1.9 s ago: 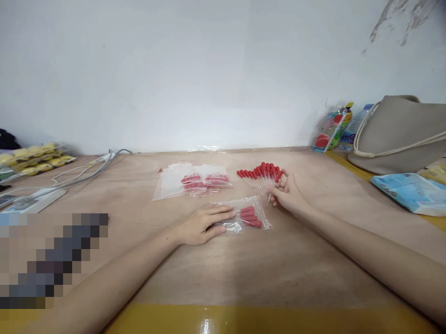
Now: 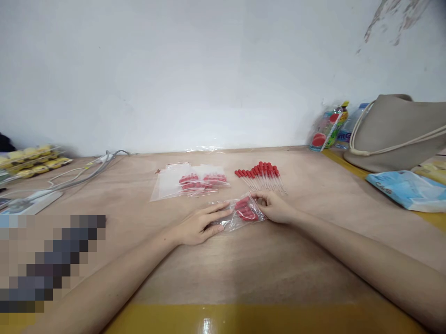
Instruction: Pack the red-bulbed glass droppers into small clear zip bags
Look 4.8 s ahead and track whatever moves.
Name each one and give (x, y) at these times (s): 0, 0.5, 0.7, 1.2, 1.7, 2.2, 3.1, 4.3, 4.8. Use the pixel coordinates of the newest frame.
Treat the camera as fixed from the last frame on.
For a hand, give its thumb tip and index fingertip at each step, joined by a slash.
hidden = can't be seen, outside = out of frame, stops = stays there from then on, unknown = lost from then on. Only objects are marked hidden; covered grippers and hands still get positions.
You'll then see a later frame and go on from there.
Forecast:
clear zip bag: (240, 213) (239, 213) (239, 214) (239, 215) (248, 206) (236, 165) (216, 177) stops
clear zip bag: hidden hidden hidden hidden hidden (167, 180) (160, 165) (241, 216) (241, 216)
red-bulbed glass dropper: (235, 208) (235, 208) (235, 208) (235, 208) (242, 200) hidden hidden hidden hidden
left hand: (222, 227)/(235, 210) (222, 229)/(234, 212) (222, 229)/(235, 213) (222, 229)/(235, 213) (220, 223)/(228, 200) (173, 189)/(177, 182) (153, 174)/(155, 167) (227, 232)/(235, 214) (227, 231)/(235, 214)
right hand: (248, 206)/(242, 205) (249, 207)/(251, 211) (261, 224)/(251, 213) (257, 205)/(258, 200) (257, 195)/(255, 196) (242, 165)/(239, 164) (250, 185)/(254, 187) (266, 197)/(276, 182) (270, 189)/(270, 194)

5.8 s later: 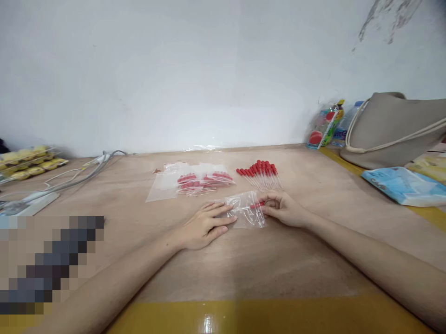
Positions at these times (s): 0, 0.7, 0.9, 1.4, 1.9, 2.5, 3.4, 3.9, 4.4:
red-bulbed glass dropper: (249, 208) (242, 211) (243, 214) (243, 219) stops
red-bulbed glass dropper: hidden hidden hidden hidden (246, 178) (245, 179) (271, 196) (251, 212) (242, 215)
left hand: (225, 229)/(238, 218) (224, 224)/(230, 201) (223, 226)/(229, 206) (224, 226)/(226, 218) (224, 230)/(232, 218) unknown
right hand: (259, 209)/(256, 206) (255, 209)/(253, 211) (257, 215)/(254, 215) (259, 227)/(258, 219) (263, 219)/(261, 225) (239, 176)/(244, 175) (270, 188)/(274, 186) (267, 212)/(269, 208) (264, 214)/(259, 214)

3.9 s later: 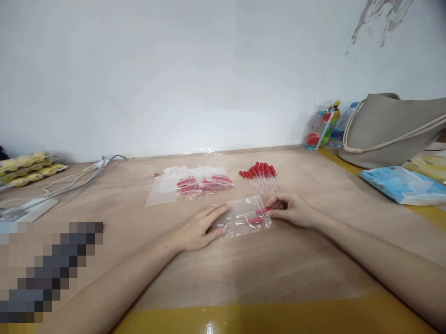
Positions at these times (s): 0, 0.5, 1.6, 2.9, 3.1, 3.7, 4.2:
red-bulbed glass dropper: (251, 214) (242, 218) hidden hidden hidden hidden hidden
red-bulbed glass dropper: (248, 180) (248, 180) (248, 181) (267, 197) (259, 203) (243, 216) (243, 216)
left hand: (225, 231)/(232, 206) (225, 231)/(232, 215) (225, 231)/(230, 218) (225, 232)/(232, 210) stops
right hand: (267, 214)/(269, 210) (264, 216)/(260, 216) (241, 177)/(247, 173) (275, 187)/(278, 186) (269, 200)/(269, 197) (259, 211)/(256, 206) (254, 181)/(255, 182)

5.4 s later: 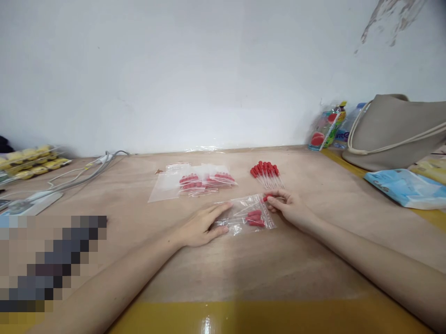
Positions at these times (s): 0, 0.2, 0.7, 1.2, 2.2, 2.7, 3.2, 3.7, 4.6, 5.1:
clear zip bag: (245, 215) (245, 215) (245, 214) (245, 215) (245, 215) (244, 213) (243, 214) (244, 213) (232, 176) (229, 176)
clear zip bag: hidden hidden hidden hidden hidden hidden hidden hidden (168, 182) (164, 172)
red-bulbed glass dropper: (259, 202) (247, 210) (241, 211) (242, 210) (242, 210) hidden hidden hidden hidden hidden
red-bulbed glass dropper: hidden hidden hidden hidden (275, 190) (255, 202) (243, 205) (239, 207) hidden hidden
right hand: (266, 197)/(266, 195) (263, 209)/(264, 205) (261, 202)/(262, 202) (256, 175)/(258, 175) (272, 183)/(284, 180) (265, 205)/(265, 199) (252, 200)/(255, 200) (253, 203)/(253, 204) (243, 173)/(243, 171) (255, 181)/(257, 185)

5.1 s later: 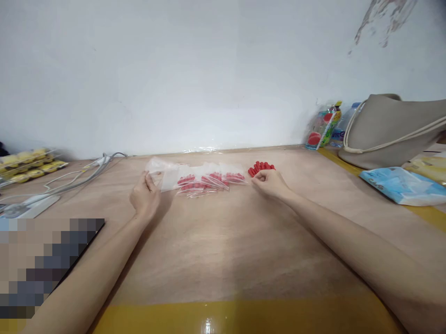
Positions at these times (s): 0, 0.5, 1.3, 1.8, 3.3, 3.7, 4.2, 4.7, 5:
clear zip bag: (162, 173) (242, 214) stops
red-bulbed glass dropper: hidden hidden (278, 187) (270, 196) (246, 213) (249, 216) stops
left hand: (150, 178)/(151, 176) (226, 229)/(236, 212) (225, 232)/(238, 221) (225, 232)/(238, 221) (227, 231)/(236, 209) (226, 232)/(235, 215) stops
right hand: (253, 181)/(255, 185) (259, 174)/(261, 177) (272, 188)/(288, 172) (271, 189)/(280, 184) (260, 213)/(258, 212) (266, 202)/(266, 215) (263, 197)/(274, 197) (260, 174)/(263, 175) (264, 168)/(268, 173)

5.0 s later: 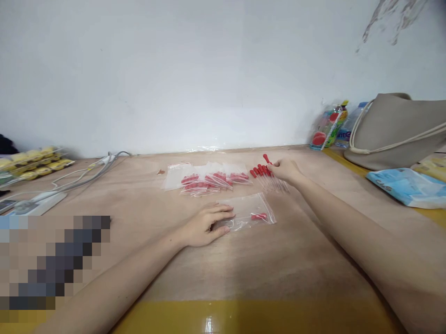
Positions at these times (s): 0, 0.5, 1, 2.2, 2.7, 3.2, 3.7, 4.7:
red-bulbed glass dropper: (272, 169) (275, 192) (255, 206) (245, 214) stops
right hand: (268, 168)/(272, 173) (271, 189)/(281, 180) (265, 203)/(268, 200) (273, 220)/(276, 223) (278, 214)/(267, 211) (269, 213)/(275, 217) (268, 179)/(271, 184) (260, 172)/(264, 174)

